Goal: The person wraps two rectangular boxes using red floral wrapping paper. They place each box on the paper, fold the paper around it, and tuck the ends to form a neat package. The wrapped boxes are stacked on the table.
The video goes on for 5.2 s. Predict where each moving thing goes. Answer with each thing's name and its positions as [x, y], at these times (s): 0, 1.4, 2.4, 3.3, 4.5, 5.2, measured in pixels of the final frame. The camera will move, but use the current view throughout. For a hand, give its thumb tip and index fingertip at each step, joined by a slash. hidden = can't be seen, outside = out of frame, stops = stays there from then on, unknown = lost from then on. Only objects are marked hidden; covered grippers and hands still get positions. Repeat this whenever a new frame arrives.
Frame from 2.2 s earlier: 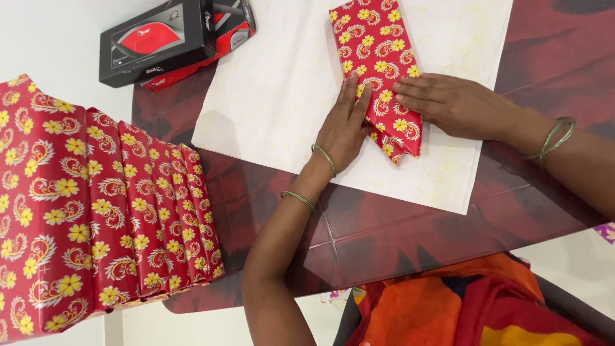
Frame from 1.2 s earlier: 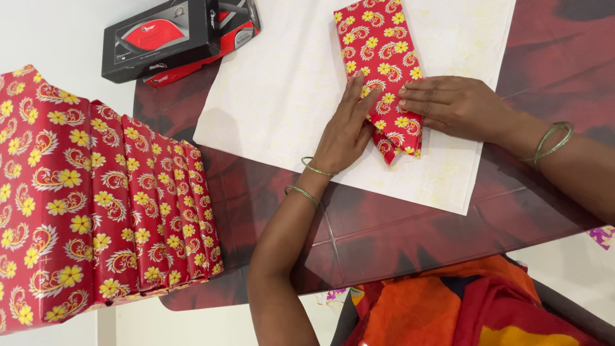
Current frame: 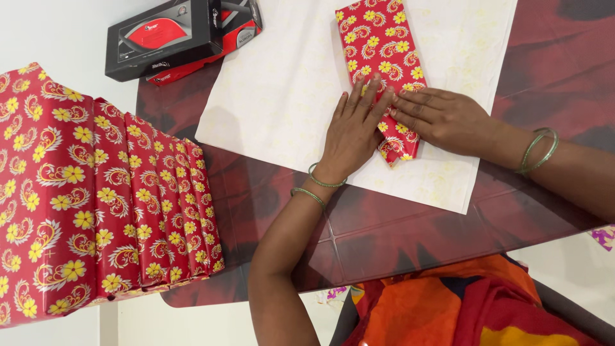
left hand: [378, 132]/[390, 88] [364, 146]/[384, 125] [368, 143]/[381, 122] [360, 121]/[384, 109] [375, 133]/[373, 126] [385, 152]/[383, 112]
right hand: [417, 125]/[394, 111] [425, 160]/[400, 126] [435, 119]/[413, 111] [433, 110]/[411, 106] [424, 125]/[404, 110] [417, 117]/[409, 110]

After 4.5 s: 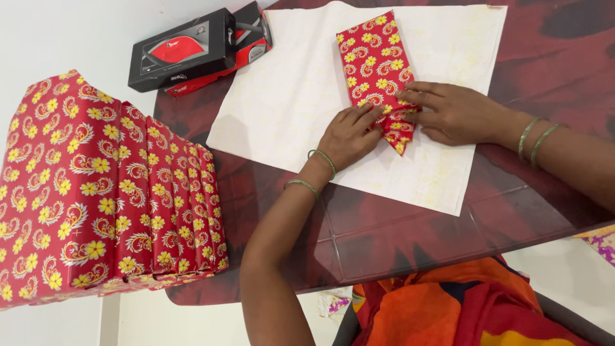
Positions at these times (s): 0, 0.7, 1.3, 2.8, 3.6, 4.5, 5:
box wrapped in red floral paper: [379, 75] [380, 75] [383, 73] [390, 82] [386, 87] [388, 91] [387, 92]
left hand: [376, 137]/[375, 130] [386, 155]/[384, 117] [375, 111]/[379, 79] [389, 116]/[391, 107] [376, 155]/[398, 111] [387, 150]/[399, 120] [387, 148]/[400, 120]
right hand: [423, 130]/[404, 116] [417, 122]/[409, 115] [419, 109]/[417, 104] [424, 104]/[405, 104] [435, 143]/[413, 130] [427, 174]/[409, 149] [424, 166]/[410, 157]

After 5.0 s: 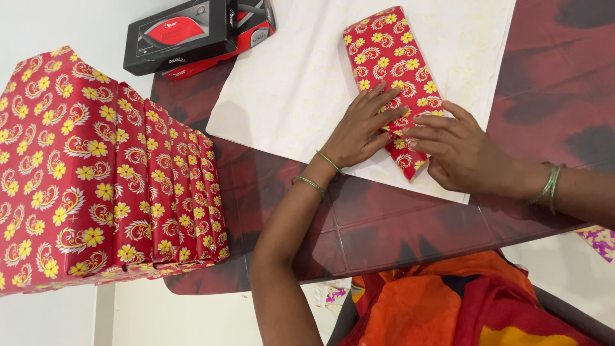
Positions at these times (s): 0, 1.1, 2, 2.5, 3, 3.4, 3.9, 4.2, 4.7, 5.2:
left hand: [391, 137]/[405, 108] [382, 139]/[410, 108] [384, 132]/[409, 121] [395, 144]/[393, 141] [396, 157]/[401, 150] [383, 162]/[400, 147] [374, 146]/[394, 126] [379, 138]/[400, 124] [383, 138]/[386, 128] [384, 154]/[378, 145]
right hand: [429, 156]/[416, 146] [415, 165]/[406, 162] [445, 135]/[429, 116] [446, 132]/[418, 121] [450, 141]/[421, 135] [448, 137]/[420, 129] [446, 135]/[422, 128] [441, 139]/[422, 127] [439, 137]/[423, 129] [439, 132]/[427, 125]

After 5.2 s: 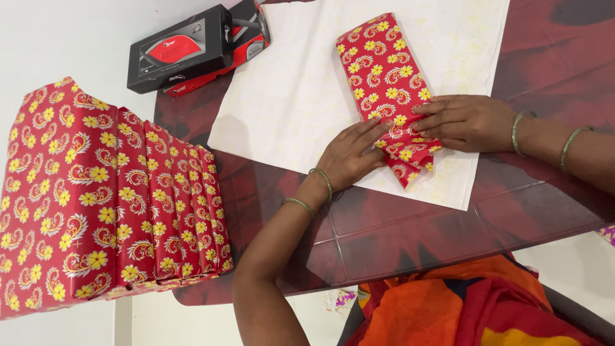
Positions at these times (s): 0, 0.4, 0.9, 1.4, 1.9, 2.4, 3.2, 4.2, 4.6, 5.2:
box wrapped in red floral paper: [385, 84] [386, 84] [386, 84] [389, 84] [392, 83] [382, 44] [354, 2] [353, 2] [345, 57] [362, 76]
left hand: [382, 164]/[376, 156] [384, 155]/[383, 146] [378, 152]/[382, 146] [379, 138]/[383, 123] [387, 117]/[386, 113] [348, 49]/[355, 35] outside [328, 8]/[330, 1] [338, 72]/[344, 71] [340, 115]/[328, 106]
right hand: [437, 140]/[424, 134] [440, 141]/[422, 133] [433, 156]/[420, 132] [432, 138]/[427, 132] [428, 111]/[412, 109] [411, 26]/[392, 19] outside outside [369, 85]/[360, 56] [389, 51]/[394, 8]

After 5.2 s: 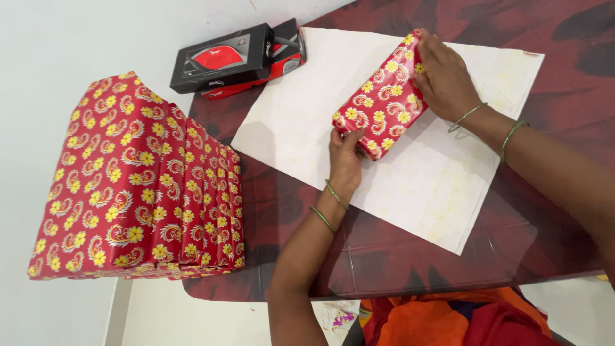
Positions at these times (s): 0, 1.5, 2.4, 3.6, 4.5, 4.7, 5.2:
box wrapped in red floral paper: [387, 96] [388, 147] [387, 146] [386, 142] [383, 141] [362, 153] [279, 196]
left hand: [362, 130]/[351, 120] [335, 138]/[334, 147] [367, 148]/[350, 123] [352, 147]/[325, 142] [344, 178]/[318, 159] [335, 199]/[317, 185] [282, 236]/[275, 235]
right hand: [415, 77]/[424, 40] [427, 119]/[427, 119] [411, 135]/[403, 110] [433, 132]/[452, 103] [437, 137]/[438, 110] [419, 131]/[413, 111] [293, 149]/[291, 149]

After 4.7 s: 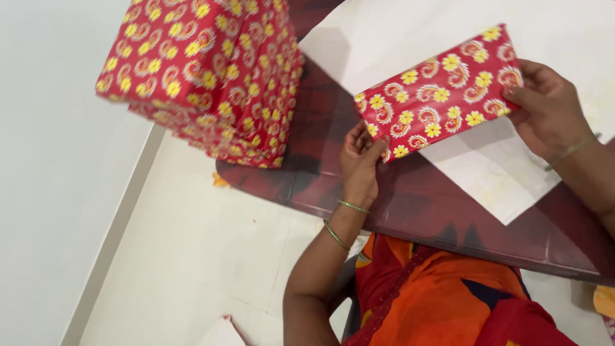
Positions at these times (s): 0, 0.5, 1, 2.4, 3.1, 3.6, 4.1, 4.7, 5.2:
box wrapped in red floral paper: [439, 94] [320, 122] [312, 122] [306, 118] [296, 125] [298, 120] [304, 116] stops
white-backed wrapping paper sheets: [476, 60] [476, 60] [476, 60] [476, 60] [476, 60] [476, 60] [462, 56] [520, 77] [540, 90]
left hand: [385, 139]/[368, 121] [315, 163]/[304, 162] [312, 160]/[302, 163] [321, 161]/[303, 162] [330, 172]/[300, 151] [344, 172]/[309, 142] [404, 143]/[373, 101] [465, 121]/[460, 90] [445, 91]/[451, 69]
right hand: [509, 88]/[509, 65] [350, 78]/[347, 78] [338, 77]/[336, 78] [334, 79]/[335, 68] [324, 114]/[318, 86] [328, 112]/[319, 84] [398, 100]/[390, 66] [513, 129]/[508, 89] [485, 204]/[481, 177]

